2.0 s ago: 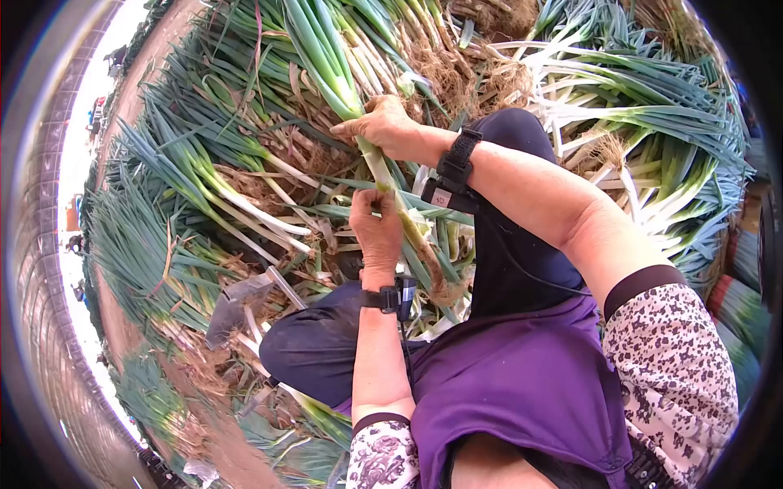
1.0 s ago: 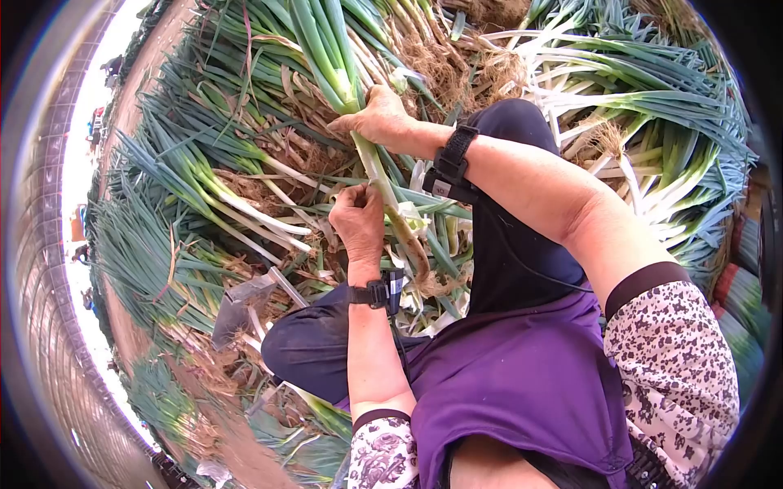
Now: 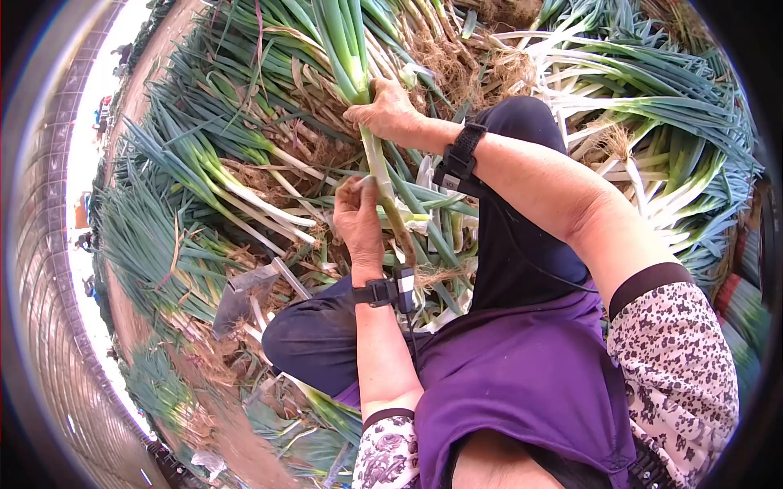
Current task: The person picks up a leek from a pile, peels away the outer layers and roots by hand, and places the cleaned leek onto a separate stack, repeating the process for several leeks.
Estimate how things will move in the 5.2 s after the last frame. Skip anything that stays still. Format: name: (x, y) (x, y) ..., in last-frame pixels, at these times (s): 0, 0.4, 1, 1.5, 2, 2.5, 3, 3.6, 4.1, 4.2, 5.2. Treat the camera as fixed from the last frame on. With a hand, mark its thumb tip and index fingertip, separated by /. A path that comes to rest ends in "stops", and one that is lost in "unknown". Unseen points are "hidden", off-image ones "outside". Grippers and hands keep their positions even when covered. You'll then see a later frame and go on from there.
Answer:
long leek with bushy roots: (373, 149) (373, 155) (369, 145) (383, 124) (399, 139) (414, 107) (409, 120) (416, 121) (429, 110) (429, 110) (427, 93)
left hand: (367, 183)/(368, 181) (381, 188)/(376, 192) (355, 174)/(355, 175) (410, 240)/(406, 243) (419, 175)/(410, 174) (410, 212)/(408, 216) (422, 182)/(412, 181) (377, 209)/(374, 218) (428, 258)/(422, 265) (417, 253)/(410, 256) (425, 310)/(430, 300)
right hand: (347, 112)/(361, 98) (343, 127)/(355, 111) (343, 102)/(357, 97) (343, 75)/(352, 70) (354, 86)/(373, 77) (391, 27)/(386, 38) (372, 46)/(368, 58) (382, 34)/(365, 54) (398, 15)/(389, 32) (396, 20)/(390, 37) (430, 2)/(435, 7)

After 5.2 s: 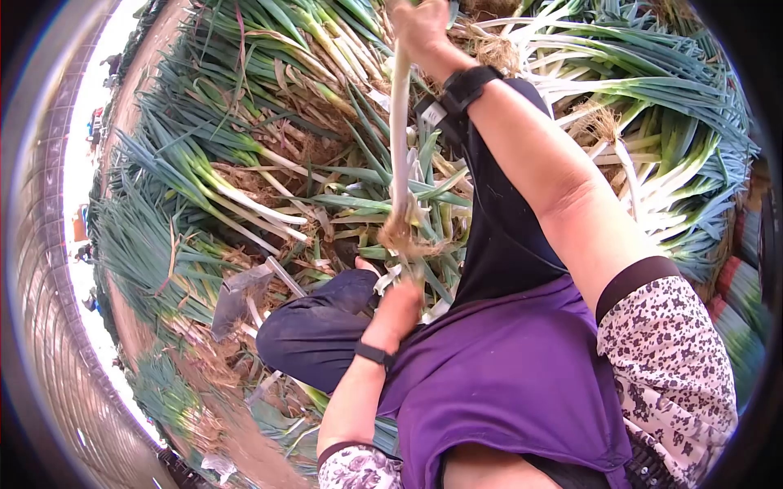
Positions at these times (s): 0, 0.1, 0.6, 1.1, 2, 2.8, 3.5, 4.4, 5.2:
long leek with bushy roots: (400, 86) (404, 80) (426, 92) (446, 100) (399, 73) (417, 89) (446, 125) (430, 52) (472, 9)
left hand: (414, 302)/(418, 291) (413, 310)/(416, 307) (402, 213)/(422, 222) (376, 334)/(393, 343) (378, 203)/(372, 195) (398, 225)/(385, 228) (453, 227)/(447, 221) (368, 212)/(371, 212) (300, 246)/(316, 249)
right hand: outside outside (424, 4)/(418, 10) (447, 18)/(450, 16) outside (434, 6)/(427, 12) outside/(419, 4) outside/(502, 4) outside

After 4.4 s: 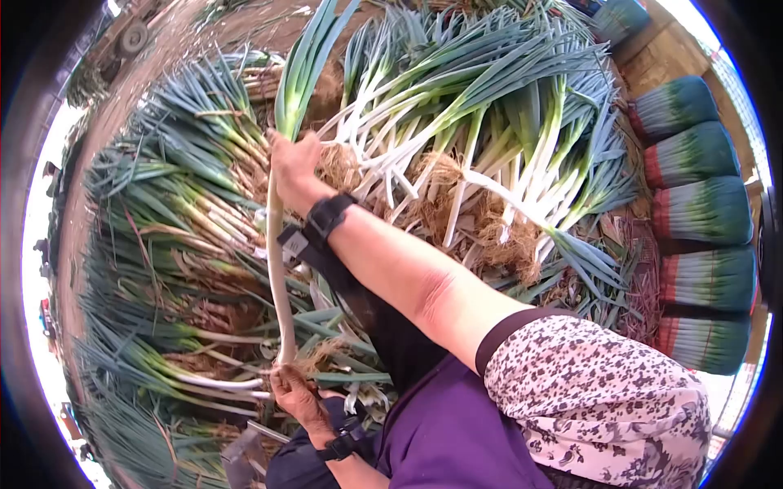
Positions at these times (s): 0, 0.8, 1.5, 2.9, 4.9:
long leek with bushy roots: (275, 202) (294, 137) (404, 106) hidden hidden
peeled leek with curved white stalk: (526, 210) (526, 210) (543, 225) hidden hidden
left hand: (283, 367)/(289, 364) (265, 404)/(279, 401) (312, 370)/(316, 372) (353, 388)/(350, 388) (213, 363)/(218, 351)
right hand: (277, 132)/(293, 140) (325, 68)/(335, 72) (572, 219)/(563, 235) (272, 230)/(287, 236) (337, 366)/(336, 359)

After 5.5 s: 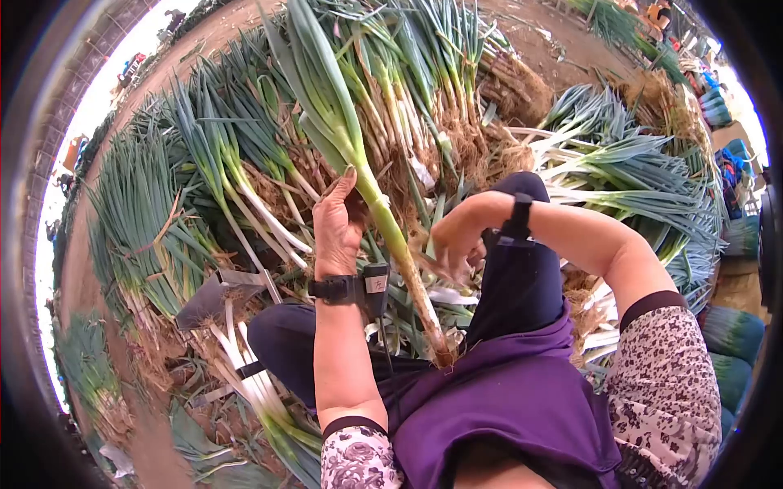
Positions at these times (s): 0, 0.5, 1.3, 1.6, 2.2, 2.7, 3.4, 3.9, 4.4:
thick leek with broad green leaves: (373, 199) (429, 172) (457, 150) (462, 146) (434, 167) (447, 178) (467, 169) (435, 155) (429, 171)
left hand: (350, 171)/(357, 168) (423, 178)/(432, 172) (451, 243)/(448, 239) (436, 300)/(428, 301) (432, 157)/(431, 153) (443, 221)/(451, 228) (424, 285)/(425, 296) (422, 191)/(414, 193) (426, 157)/(427, 153)
right hand: (459, 274)/(452, 274) (408, 124)/(405, 134) (453, 94)/(444, 108) (470, 87)/(448, 101) (425, 111)/(412, 124) (448, 88)/(428, 99) (467, 93)/(464, 111) (448, 102)/(428, 110) (416, 115)/(406, 122)

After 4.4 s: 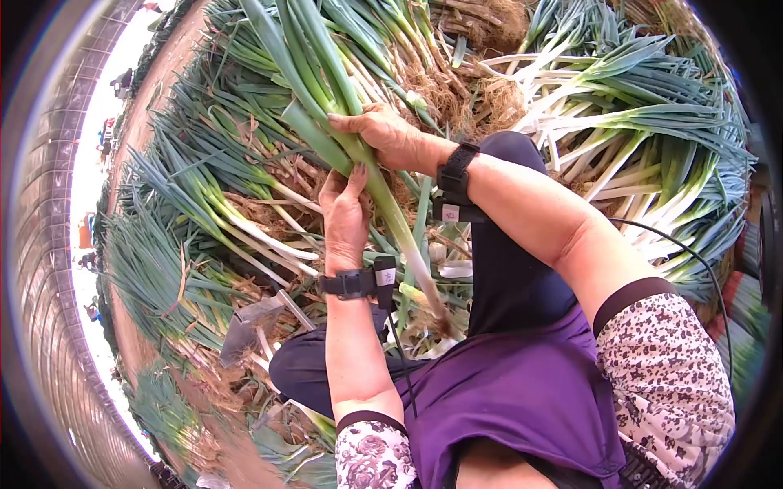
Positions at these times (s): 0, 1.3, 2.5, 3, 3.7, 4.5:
thick leek with broad green leaves: (371, 177) (356, 189) (350, 190) (357, 181) (350, 195) (364, 181)
left hand: (361, 164)/(363, 156) (357, 209)/(360, 196) (353, 211)/(349, 212) (367, 222)/(365, 220) (363, 213)/(352, 213) (390, 240)/(388, 243)
right hand: (330, 122)/(327, 129) (340, 172)/(327, 160) (309, 181)/(320, 158) (315, 156)/(322, 144) (318, 180)/(318, 161) (325, 159)/(329, 150)

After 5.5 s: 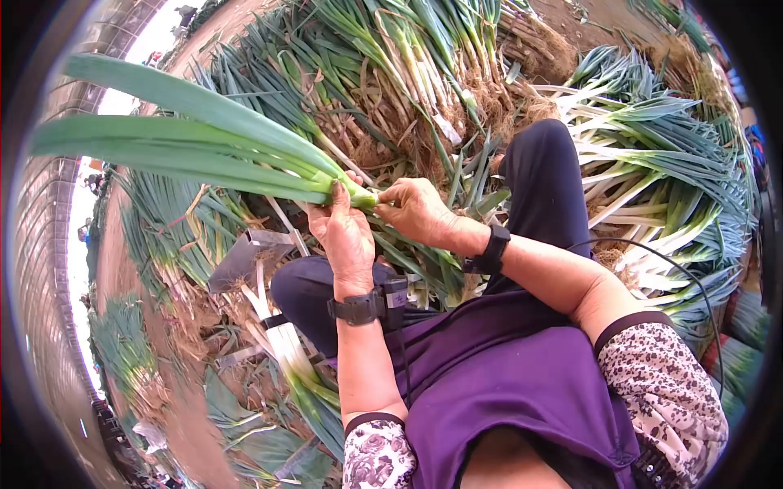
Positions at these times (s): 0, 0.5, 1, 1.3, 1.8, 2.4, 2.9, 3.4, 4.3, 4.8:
thick leek with broad green leaves: (336, 193) (302, 245) (287, 277) (289, 282) (281, 281) (282, 288) (275, 303) (267, 322) (267, 331) (231, 299)
left hand: (338, 183)/(323, 168) (290, 243)/(283, 230) (264, 260)/(262, 252) (254, 270)/(265, 249) (233, 286)/(258, 246) (224, 307)/(262, 275) (216, 328)/(254, 294) (209, 345)/(242, 324) (219, 369)/(249, 359) (208, 306)/(204, 276)
right hand: (381, 208)/(382, 204) (399, 222)/(406, 225) (357, 266)/(351, 257) (357, 260)/(356, 258) (364, 269)/(358, 257) (362, 297)/(357, 285) (429, 240)/(435, 234) (379, 297)/(374, 296) (407, 277)/(418, 271) (362, 281)/(356, 267)

